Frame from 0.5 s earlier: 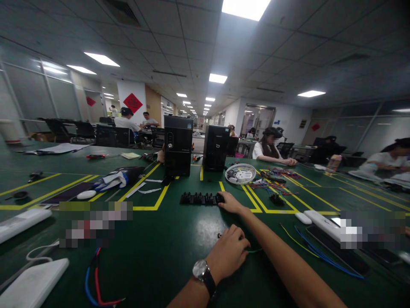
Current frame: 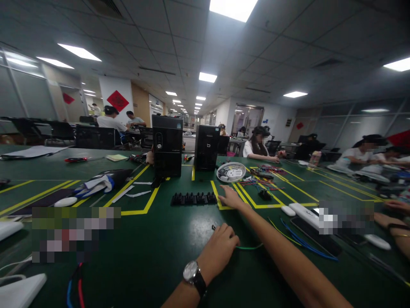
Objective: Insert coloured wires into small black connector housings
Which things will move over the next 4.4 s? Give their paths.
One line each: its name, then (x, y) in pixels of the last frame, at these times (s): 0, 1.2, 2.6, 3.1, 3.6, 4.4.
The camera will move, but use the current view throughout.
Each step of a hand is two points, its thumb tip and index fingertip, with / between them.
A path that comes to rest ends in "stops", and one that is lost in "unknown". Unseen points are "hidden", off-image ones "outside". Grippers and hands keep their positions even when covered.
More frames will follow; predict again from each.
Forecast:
small black connector housing: hidden (230, 220) (225, 223) (226, 224) (226, 229) (226, 229)
yellow-green wire: (245, 248) (94, 286) stops
right hand: (220, 197)/(221, 186) (234, 223)/(229, 215) (234, 223)/(235, 225) (235, 226)/(233, 225) (236, 228)/(228, 225) (238, 230)/(228, 223)

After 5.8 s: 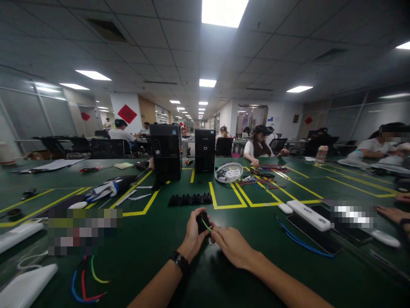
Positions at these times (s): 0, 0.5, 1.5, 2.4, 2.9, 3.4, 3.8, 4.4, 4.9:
small black connector housing: (202, 222) (208, 221) (202, 219) (196, 218) (179, 201) (175, 200) (176, 200) (211, 200) (218, 199)
small black connector housing: hidden hidden hidden hidden (223, 202) (219, 196) (219, 196) (250, 198) (260, 197)
row of black connector housings: (190, 200) (190, 200) (190, 200) (190, 200) (190, 200) (195, 199) (197, 199) (231, 198) (240, 199)
yellow-green wire: (207, 225) (214, 224) (209, 225) (219, 247) stops
blue wire: (300, 241) (300, 241) (300, 241) (300, 241) (300, 241) (300, 241) (300, 241) (289, 230) (283, 223)
left hand: (200, 210)/(205, 210) (204, 210)/(210, 210) (197, 210)/(203, 207) (189, 205)/(192, 203) (182, 201)/(181, 196) (174, 199)/(172, 196) (175, 202)/(173, 196) (209, 201)/(204, 191) (238, 227)/(238, 217)
right hand: (214, 233)/(214, 241) (218, 221)/(218, 235) (214, 223)/(215, 237) (210, 228)/(207, 211) (223, 205)/(221, 192) (218, 200)/(217, 189) (218, 200)/(218, 188) (256, 196)/(257, 184) (286, 229)/(289, 227)

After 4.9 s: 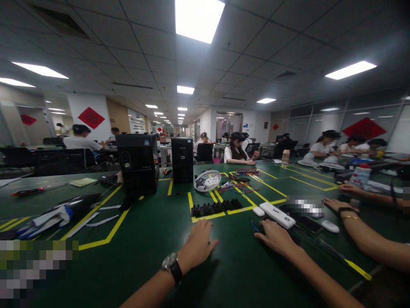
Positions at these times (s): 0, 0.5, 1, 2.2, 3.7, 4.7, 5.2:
small black connector housing: (196, 211) (196, 211) (196, 211) (167, 226) (173, 228) (179, 231) (172, 235)
blue wire: (255, 228) (244, 228) (228, 228) (173, 231) (175, 240) (180, 241) (176, 242)
left hand: (214, 240)/(214, 228) (128, 288)/(134, 293) (81, 297)/(93, 290) (177, 233)/(167, 220) (166, 221)/(176, 215) (175, 225)/(181, 216) (170, 221)/(176, 218)
right hand: (258, 232)/(261, 229) (250, 234)/(248, 233) (235, 232)/(234, 231) (174, 229)/(177, 234) (175, 237)/(177, 248) (179, 238)/(181, 249) (178, 242)/(178, 253)

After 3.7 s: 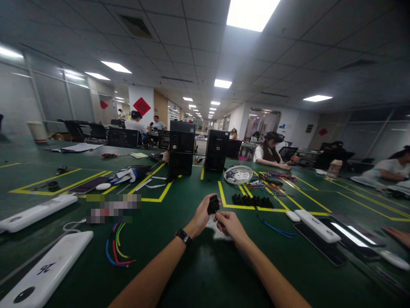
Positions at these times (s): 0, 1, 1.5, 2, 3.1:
small black connector housing: (213, 204) (218, 208) (212, 210) hidden (203, 205)
left hand: (210, 197)/(216, 195) (217, 202)/(220, 197) (212, 198)/(215, 198) unknown

